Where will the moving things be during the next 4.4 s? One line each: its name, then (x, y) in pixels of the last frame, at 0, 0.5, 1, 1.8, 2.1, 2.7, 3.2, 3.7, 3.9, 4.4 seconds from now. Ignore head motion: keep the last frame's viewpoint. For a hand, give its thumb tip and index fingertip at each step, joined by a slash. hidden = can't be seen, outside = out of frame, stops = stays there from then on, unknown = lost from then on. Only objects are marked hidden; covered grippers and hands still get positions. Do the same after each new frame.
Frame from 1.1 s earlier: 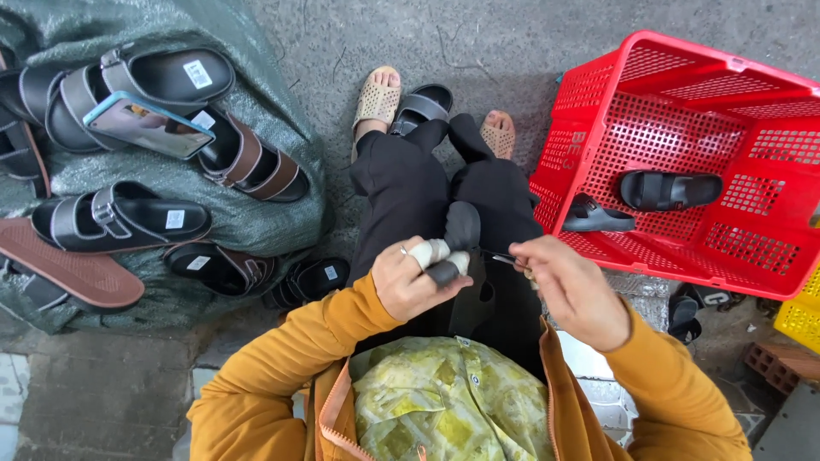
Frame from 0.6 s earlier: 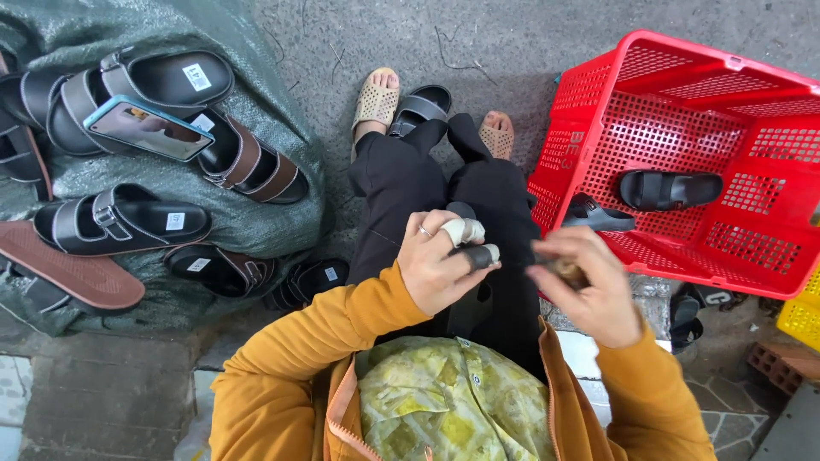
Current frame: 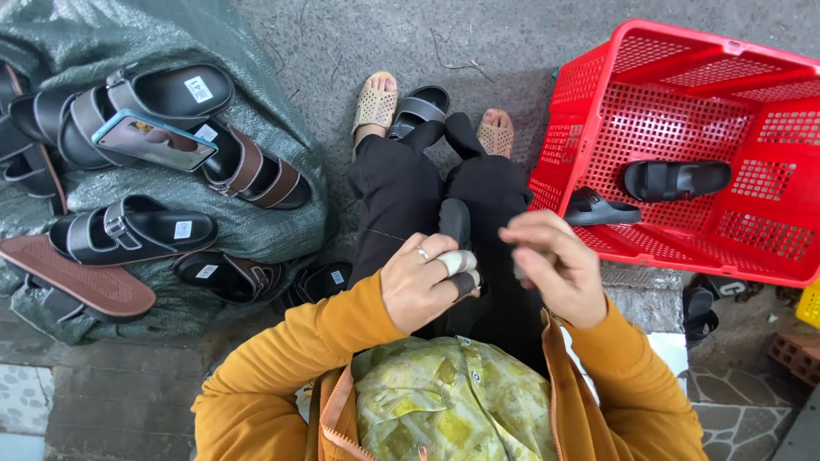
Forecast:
stitching awl with wooden handle: (525, 268) (522, 254) (508, 250) (522, 262) (510, 281) (523, 266) (504, 258) (515, 275) (487, 272) (512, 280)
left hand: (481, 285)/(469, 281) (460, 263)/(463, 256) (457, 250)/(460, 246) (445, 262)/(450, 239) (469, 259)/(462, 245) (464, 275)/(467, 268) (462, 278)/(460, 281) (462, 281)/(449, 247) (455, 272)/(429, 241) (430, 142)/(474, 162)
right hand: (517, 256)/(500, 252) (487, 255)/(486, 255) (473, 249)/(472, 249) (488, 260)/(485, 238) (474, 279)/(476, 257) (491, 262)/(485, 241) (499, 263)/(491, 248) (493, 273)/(488, 237) (485, 269)/(477, 252) (485, 278)/(481, 275)

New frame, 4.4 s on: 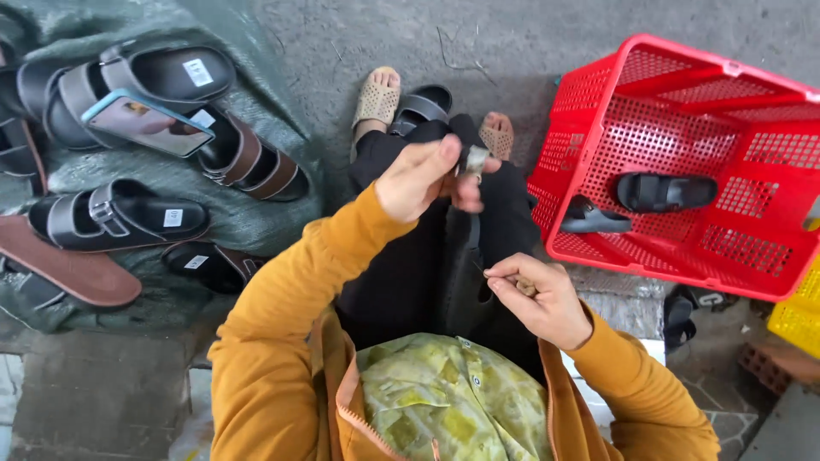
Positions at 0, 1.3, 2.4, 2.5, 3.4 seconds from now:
stitching awl with wooden handle: (521, 284) (505, 270) (486, 257) (488, 261) (495, 309)
left hand: (452, 142)/(492, 165) (465, 274)/(464, 226) (452, 271)/(435, 255) (443, 281)/(444, 265) (472, 281)/(465, 273)
right hand: (494, 281)/(490, 278) (510, 277)/(484, 256) (480, 268)/(487, 254) (480, 268)/(487, 253) (475, 315)/(468, 306)

